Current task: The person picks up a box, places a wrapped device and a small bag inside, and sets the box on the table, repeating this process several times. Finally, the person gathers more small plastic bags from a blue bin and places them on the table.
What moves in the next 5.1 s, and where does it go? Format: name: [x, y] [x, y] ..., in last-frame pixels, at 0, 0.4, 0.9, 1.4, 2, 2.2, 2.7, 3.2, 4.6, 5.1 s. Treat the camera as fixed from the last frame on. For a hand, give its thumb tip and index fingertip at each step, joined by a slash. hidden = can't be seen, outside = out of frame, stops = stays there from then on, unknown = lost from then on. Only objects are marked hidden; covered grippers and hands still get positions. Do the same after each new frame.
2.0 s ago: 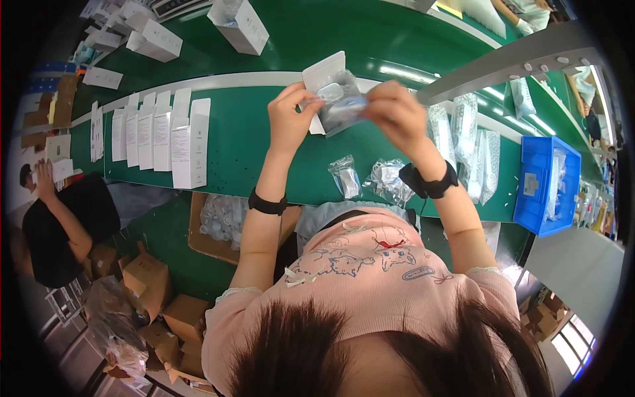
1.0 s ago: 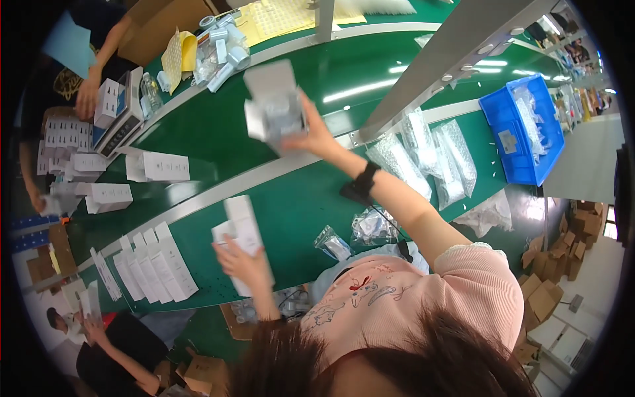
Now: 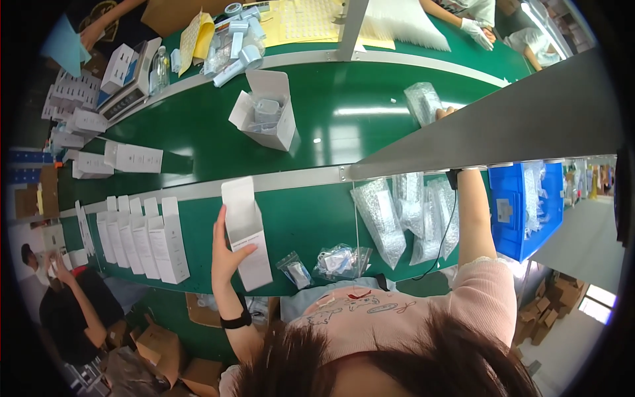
white carton box: [247, 238] [282, 189] [263, 189] [246, 189] [248, 236] [242, 235] [242, 233] [264, 125] [185, 172] [185, 172]
white carton box: [171, 243] [171, 243] [171, 243] [171, 243] [171, 243] [171, 243] [171, 243] [228, 239] [273, 226] [256, 226]
bubble-wrapped device: [425, 103] [443, 165] [264, 213] [208, 237] [246, 256] [238, 254] [236, 258] [265, 114] hidden hidden
bubble-wrapped device: [379, 220] [379, 220] [379, 220] [379, 220] [379, 220] [379, 220] [379, 220] [379, 220] [288, 201] [266, 226]
small plastic accessory bag: [295, 271] [295, 271] [295, 271] [295, 271] [298, 268] [286, 270] [252, 236] hidden hidden hidden
left hand: [255, 245]/[228, 206] [289, 220]/[266, 184] [287, 221]/[247, 210] [281, 213]/[241, 214] [269, 245]/[234, 236] [249, 243]/[236, 234] [206, 234]/[190, 222] [244, 262]/[216, 239] [293, 228]/[253, 217] [282, 246]/[239, 244]
right hand: [431, 118]/[435, 108] [446, 131]/[458, 111] [274, 197]/[337, 162] [244, 225]/[230, 218] [304, 266]/[295, 255] [296, 272]/[283, 258] [263, 260]/[245, 232] [257, 141]/[283, 93] [292, 192]/[327, 166] [342, 261]/[330, 242]

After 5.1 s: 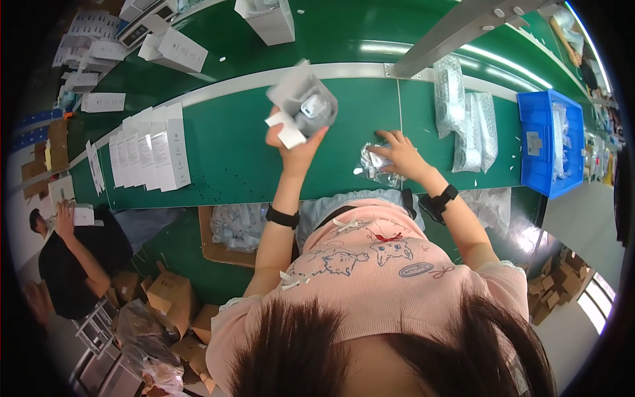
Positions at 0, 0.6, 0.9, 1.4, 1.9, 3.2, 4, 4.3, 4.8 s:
white carton box: [303, 104] [287, 97] [270, 106] [285, 60] [275, 6] stops
white carton box: [173, 151] [173, 151] [173, 151] [171, 152] [295, 143] [324, 123] [305, 103] [300, 111] [300, 86]
bubble-wrapped device: [449, 95] [449, 95] [449, 95] [449, 95] [449, 95] [341, 74] [310, 107] [306, 108] hidden
small plastic accessory bag: [375, 161] [323, 111] [305, 111] [304, 88] outside hidden hidden hidden hidden
small plastic accessory bag: hidden [375, 164] [375, 164] [375, 164] [375, 164] [375, 164] [376, 160] [363, 139] [297, 119]
left hand: [330, 128]/[284, 118] [297, 111]/[289, 112] [290, 110]/[284, 111] [186, 164]/[160, 149] [297, 144]/[271, 109] [337, 129]/[294, 114] [326, 131]/[291, 114] [302, 125]/[292, 118] [281, 108]/[277, 110]
right hand: [385, 163]/[374, 140] [329, 118]/[340, 91] [320, 136]/[313, 118] [309, 110]/[318, 50] [361, 50]/[375, 27] [359, 99]/[356, 59] [389, 166]/[377, 147] [364, 144]/[368, 118] [312, 125]/[304, 121]

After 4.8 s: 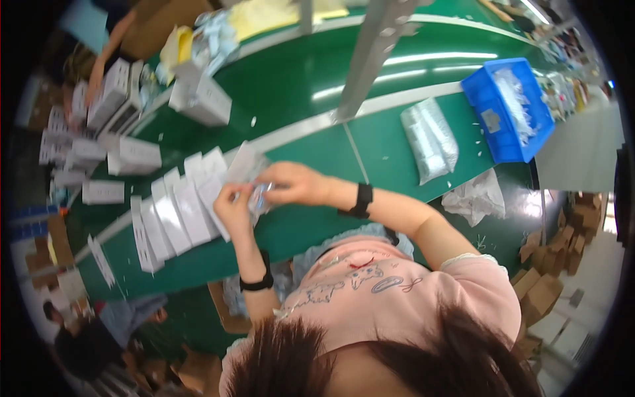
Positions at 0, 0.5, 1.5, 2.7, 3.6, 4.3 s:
white carton box: [248, 174] [281, 169] hidden hidden [289, 78] hidden
bubble-wrapped device: hidden hidden hidden [420, 118] hidden [433, 118]
bubble-wrapped device: hidden hidden hidden hidden [477, 110] [408, 125]
left hand: [248, 188]/[245, 190] [253, 166]/[248, 165] [416, 151]/[388, 138] [420, 126]/[400, 111] [488, 124]/[461, 88] [422, 129]/[398, 111]
right hand: [275, 197]/[266, 196] [279, 187]/[268, 174] [497, 110]/[502, 94] [483, 121]/[480, 104] [492, 76]/[488, 55] [497, 98]/[499, 79]

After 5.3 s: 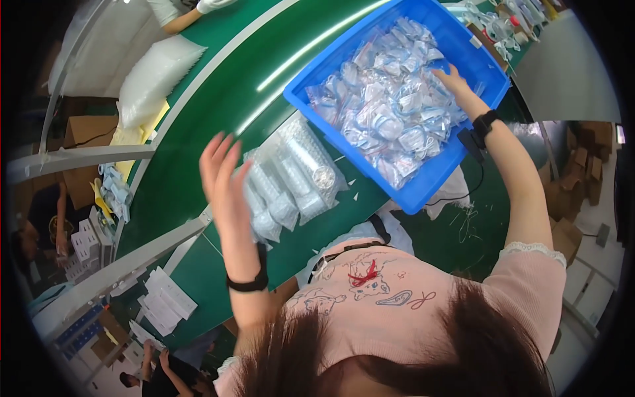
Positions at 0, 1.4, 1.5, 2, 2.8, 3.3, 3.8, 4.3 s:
bunch of small plastic bags: [392, 99] [398, 62] [412, 56] [436, 39] [220, 180] [204, 280] [208, 287] [205, 290]
left hand: [245, 158]/[228, 139] [404, 53]/[394, 46] [416, 51]/[399, 40] [453, 47]/[406, 13] [239, 244]/[183, 190] [208, 288]/[197, 280] [194, 311]/[192, 298] [197, 293]/[173, 287]
right hand: [428, 71]/[444, 68] [413, 53]/[388, 53] [428, 45]/[401, 41] [458, 23]/[425, 17] [223, 172]/[214, 146] [194, 281]/[190, 269] [210, 273]/[197, 266] [191, 292]/[179, 287]

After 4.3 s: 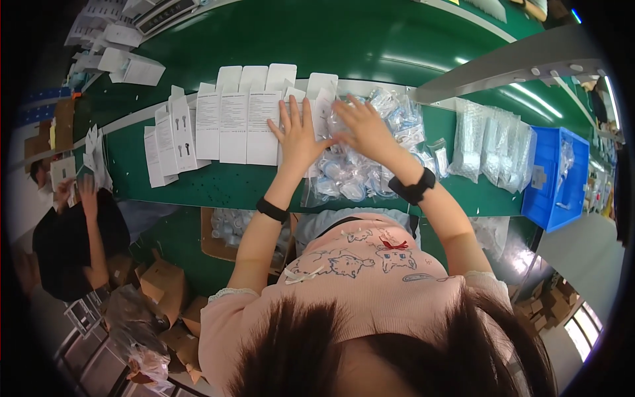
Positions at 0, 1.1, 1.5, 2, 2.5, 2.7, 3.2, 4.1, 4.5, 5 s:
white carton box: [313, 114] [378, 119] [380, 114] [365, 119] [363, 121] [365, 122] [358, 111] [344, 7] stops
white carton box: [265, 121] [265, 121] [265, 121] [265, 121] [265, 121] [265, 121] [265, 121] [275, 142] [376, 109] [350, 114]
bubble-wrapped device: [491, 146] [491, 146] [491, 146] [491, 146] [491, 146] [491, 146] [491, 146] [493, 143] [481, 139] [387, 89]
bubble-wrapped device: [468, 141] [470, 139] [490, 134] [365, 121] [357, 125] [354, 121] [347, 112] hidden hidden hidden
bunch of small plastic bags: [369, 147] [374, 162] stops
small plastic accessory bag: hidden hidden hidden hidden [396, 81] [367, 122] [344, 112] outside hidden hidden
left hand: [328, 138]/[307, 100] [375, 147]/[351, 88] [372, 138]/[350, 107] [368, 149]/[333, 124] [349, 134]/[342, 119] [344, 122]/[336, 113] [313, 116]/[296, 95] [265, 140]/[243, 121] [360, 139]/[345, 96] [360, 136]/[319, 116]
right hand: [349, 131]/[344, 109] [460, 121]/[475, 104] [505, 132]/[511, 113] [382, 120]/[380, 97] [397, 93]/[398, 76] [390, 124]/[394, 109] [358, 151]/[368, 90] [479, 129]/[491, 126] [482, 131]/[499, 110] [372, 101]/[395, 68]

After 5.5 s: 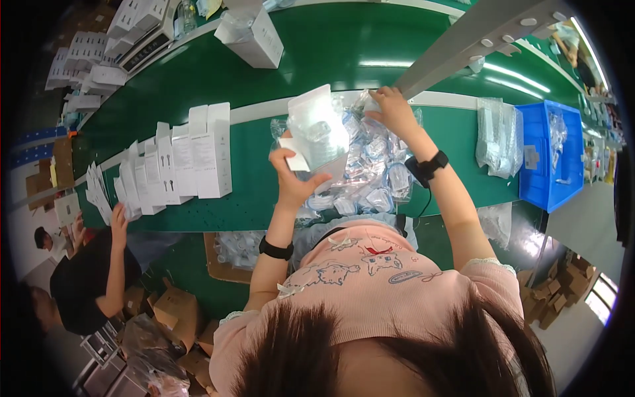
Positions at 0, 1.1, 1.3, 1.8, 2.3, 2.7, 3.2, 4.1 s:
white carton box: [317, 137] [283, 139] [287, 128] [336, 122] [341, 123] [322, 129] [324, 124] [228, 147]
bubble-wrapped device: [319, 134] [236, 188] [221, 205] [219, 231] [199, 247] [204, 233] [191, 251] [201, 160]
left hand: [332, 168]/[294, 153] [266, 164]/[247, 144] [275, 174]/[242, 142] [263, 191]/[266, 161] [259, 191]/[268, 166] [259, 190]/[272, 163] [263, 187]/[250, 158] [256, 167]/[205, 141]
right hand: [370, 110]/[369, 96] [316, 165]/[291, 102] [335, 153]/[297, 88] [371, 155]/[330, 66] [371, 160]/[338, 56] [359, 156]/[317, 64] [356, 156]/[319, 66] [289, 151]/[275, 109]

